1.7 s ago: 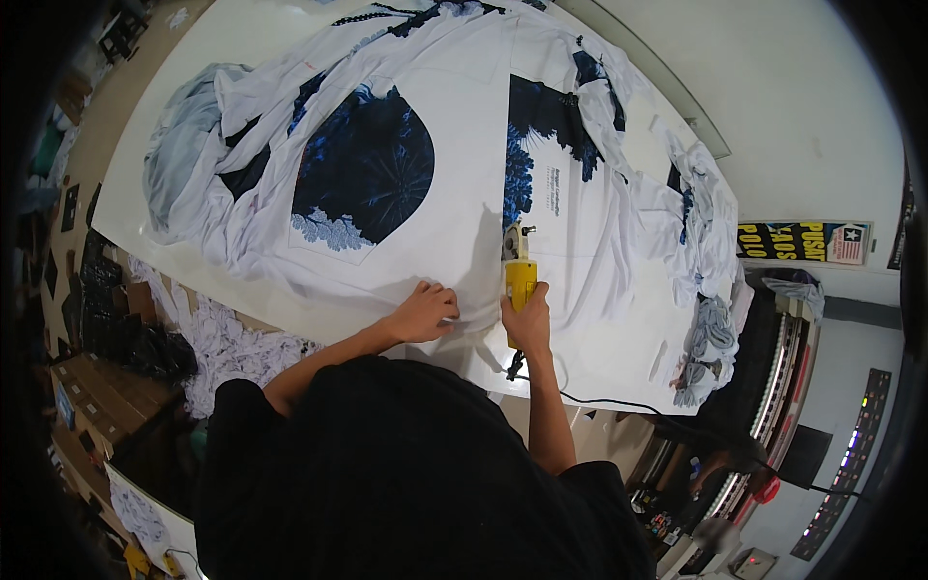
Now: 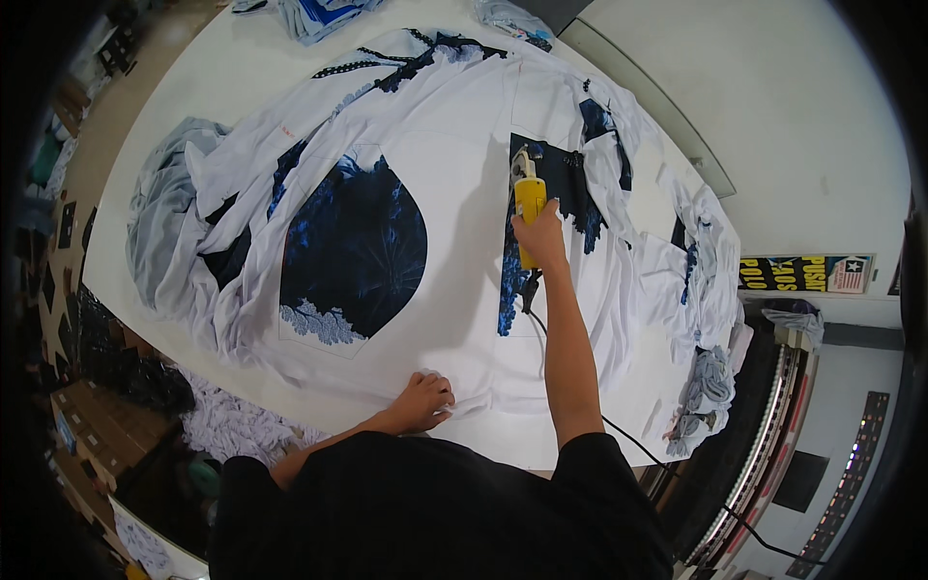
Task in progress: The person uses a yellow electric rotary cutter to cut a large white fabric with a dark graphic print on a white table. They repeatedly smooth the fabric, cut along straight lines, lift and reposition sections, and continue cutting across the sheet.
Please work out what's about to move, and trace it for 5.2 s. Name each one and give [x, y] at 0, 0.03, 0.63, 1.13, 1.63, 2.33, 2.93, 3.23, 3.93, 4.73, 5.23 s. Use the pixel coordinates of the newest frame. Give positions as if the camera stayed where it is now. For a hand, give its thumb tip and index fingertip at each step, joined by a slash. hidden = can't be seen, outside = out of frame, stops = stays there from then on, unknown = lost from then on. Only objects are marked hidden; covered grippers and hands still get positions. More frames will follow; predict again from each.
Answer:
yellow electric rotary cutter: [529, 194] [529, 189] [530, 158] [552, 319] [563, 305] [547, 401] [477, 443] [468, 448] [476, 404] [496, 333] [510, 278]
large white fabric with dark blue print: [413, 232] [413, 229] [407, 224] [413, 215] [428, 235] [418, 257] [414, 289] [409, 289] [405, 290] [401, 271] [400, 262]
left hand: [448, 415]/[450, 406] [448, 415]/[450, 406] [450, 409]/[451, 395] [406, 345]/[386, 273] [393, 248]/[385, 201] [352, 351]/[323, 290] [391, 416]/[411, 400] [379, 434]/[373, 421] [388, 432]/[392, 402] [396, 422]/[392, 391] [375, 324]/[364, 275]
right hand: [519, 218]/[544, 211] [519, 212]/[544, 205] [518, 174]/[548, 171] [542, 327]/[553, 321] [552, 317]/[565, 311] [534, 407]/[550, 404] [462, 465]/[490, 456] [455, 469]/[482, 460] [460, 424]/[487, 422] [481, 358]/[507, 354] [495, 302]/[521, 297]

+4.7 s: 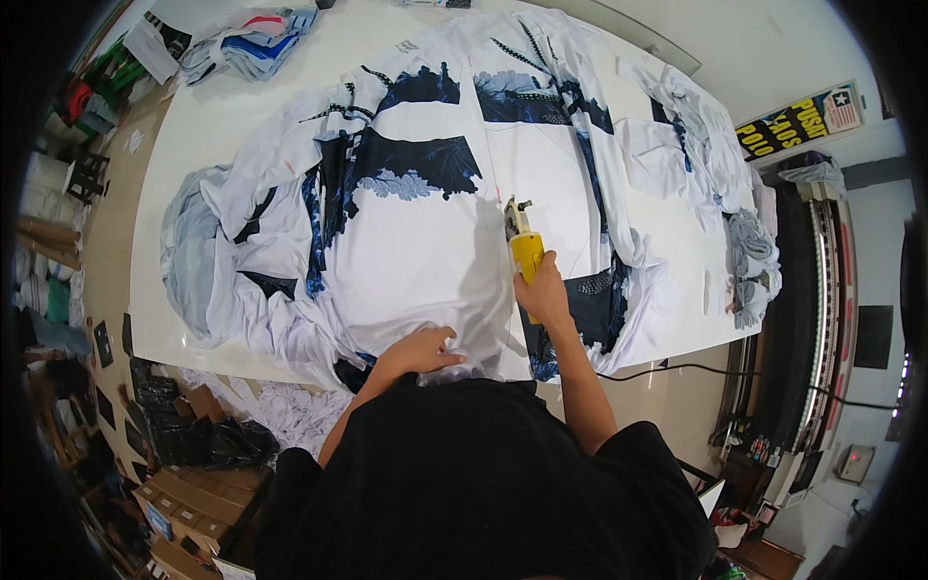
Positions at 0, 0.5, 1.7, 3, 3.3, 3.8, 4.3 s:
yellow electric rotary cutter: [525, 248] [518, 196] [529, 195] [594, 259] [597, 262] [595, 265] [588, 266]
large white fabric with dark blue print: [420, 225] [416, 214] [407, 207] [406, 214] [400, 224] [408, 210] [421, 200]
left hand: [462, 363]/[452, 339] [413, 276]/[388, 236] [420, 296]/[388, 249] [451, 263]/[447, 246] [325, 116]/[322, 100] [242, 88]/[228, 94] [425, 297]/[385, 252]
right hand: [520, 276]/[542, 264] [514, 221]/[535, 209] [522, 215]/[546, 205] [584, 271]/[598, 262] [590, 271]/[602, 263] [588, 278]/[602, 269] [578, 277]/[594, 268]

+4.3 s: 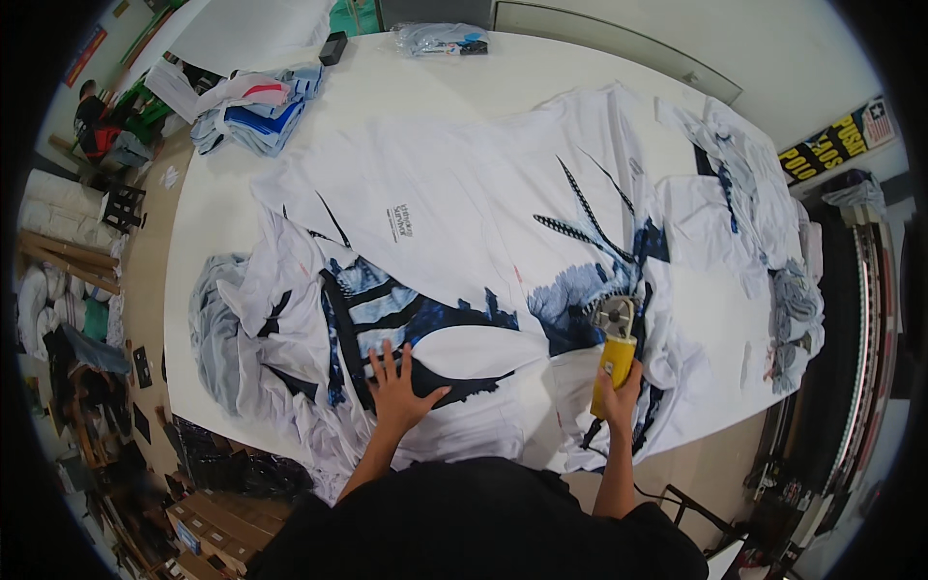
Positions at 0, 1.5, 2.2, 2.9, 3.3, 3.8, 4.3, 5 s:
yellow electric rotary cutter: [616, 358] [616, 416] [618, 428] [571, 465] [568, 469] [566, 457] [567, 431] [560, 392]
large white fabric with dark blue print: [442, 290] [436, 323] [441, 327] [453, 358] [448, 364] [450, 359] [442, 358] [437, 360]
left hand: [446, 391]/[406, 345] [469, 404]/[424, 352] [464, 411]/[423, 355] [506, 448]/[516, 442] [512, 464]/[504, 447] [498, 465]/[501, 453] [502, 465]/[500, 456] [510, 466]/[501, 448]
right hand: [605, 372]/[623, 360] [602, 432]/[623, 419] [604, 442]/[627, 431] [565, 487]/[589, 473] [559, 490]/[584, 474] [559, 480]/[581, 467] [560, 454]/[583, 440] [556, 418]/[578, 403]

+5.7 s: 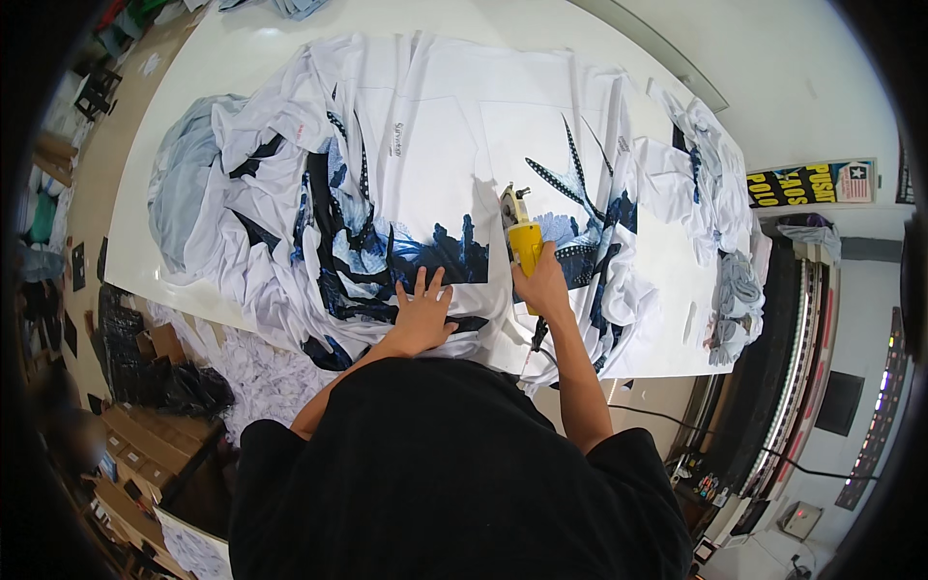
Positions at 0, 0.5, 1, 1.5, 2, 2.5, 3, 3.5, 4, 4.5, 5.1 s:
yellow electric rotary cutter: [523, 239] [516, 195] [510, 153] [500, 113] [495, 60] [631, 235] [674, 382] [687, 363] [686, 341] [674, 324] [656, 319]
large white fabric with dark blue print: [406, 215] [397, 208] [393, 201] [392, 190] [319, 200] [350, 204] [396, 195] stops
smaller white and blue printed fabric piece: hidden hidden hidden hidden [557, 209] [557, 209] [547, 223] [517, 106] [526, 162] [491, 148] [708, 147]
left hand: [453, 329]/[447, 291] [460, 331]/[450, 295] [463, 331]/[451, 298] [469, 304]/[461, 266] [443, 353]/[429, 337] [481, 328]/[480, 299] [564, 379]/[579, 367] [533, 143]/[525, 116] [545, 165]/[542, 160] [522, 136]/[518, 129] [663, 151]/[666, 129]
right hand: [517, 264]/[542, 254] [513, 223]/[536, 212] [505, 180]/[531, 170] [497, 137]/[522, 127] [487, 77]/[516, 71] [615, 241]/[621, 247] [653, 382]/[653, 386] [664, 362]/[661, 366] [659, 344]/[658, 348] [646, 327]/[645, 329] [629, 321]/[631, 326]

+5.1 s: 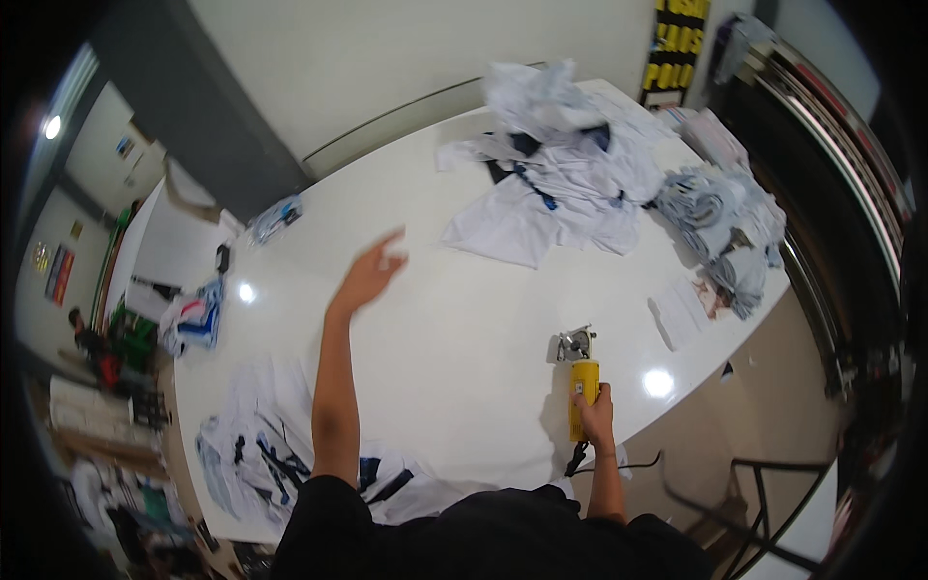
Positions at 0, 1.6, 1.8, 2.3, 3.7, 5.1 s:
yellow electric rotary cutter: [583, 381] [569, 369] [569, 369] [569, 369] [569, 369] [559, 364]
large white fabric with dark blue print: [283, 449] [307, 453] [267, 440] [298, 444] [268, 352] [338, 387]
left hand: [405, 261]/[400, 232] [274, 465]/[249, 458] [199, 495]/[184, 495] [257, 423]/[233, 411] [244, 338]/[228, 326] [349, 525]/[308, 495]
right hand: [576, 393]/[591, 389] [508, 331]/[516, 313] [532, 292]/[544, 275] [406, 334]/[398, 298] [356, 258]/[360, 230] [562, 382]/[594, 367]

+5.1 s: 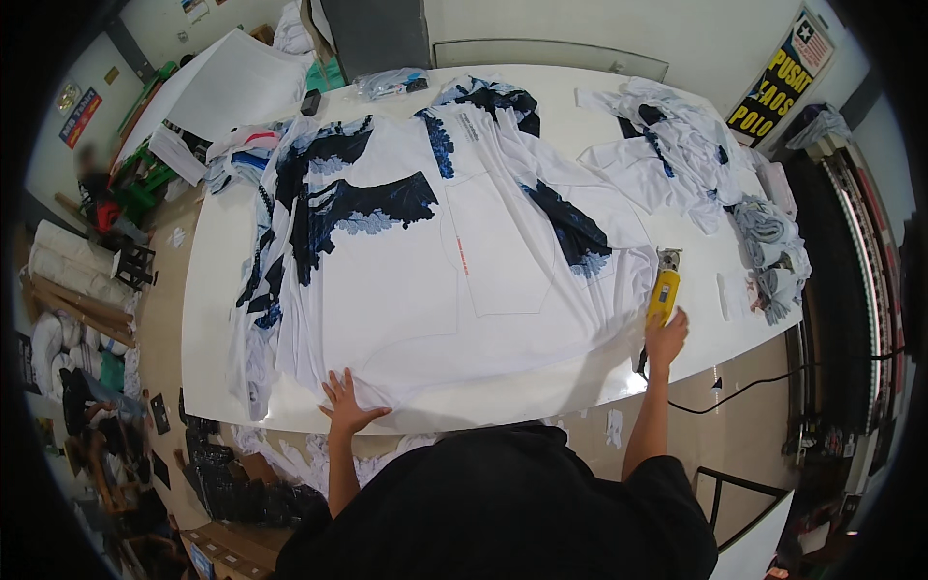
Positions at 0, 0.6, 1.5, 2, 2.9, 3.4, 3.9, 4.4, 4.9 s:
yellow electric rotary cutter: [663, 293] [661, 313] [514, 406] [499, 355] [485, 280] [474, 235] [478, 229] [552, 299] [573, 360]
large white fabric with dark blue print: [435, 254] [430, 252] [415, 270] [407, 270] [413, 271] [409, 263] [400, 252] [409, 259] [416, 272]
left hand: [391, 413]/[345, 370] [471, 415]/[461, 388] [461, 393]/[464, 378] [461, 393]/[468, 380] [464, 395]/[470, 382] [468, 394]/[473, 383] [461, 368]/[461, 359] [397, 324]/[380, 290] [368, 382]/[373, 362]
right hand: [654, 312]/[679, 310] [659, 310]/[654, 318] [514, 432]/[536, 418] [506, 380]/[528, 367] [494, 306]/[514, 293] [481, 256]/[501, 241] [483, 251]/[507, 235] [554, 314]/[561, 306] [574, 373]/[584, 364]

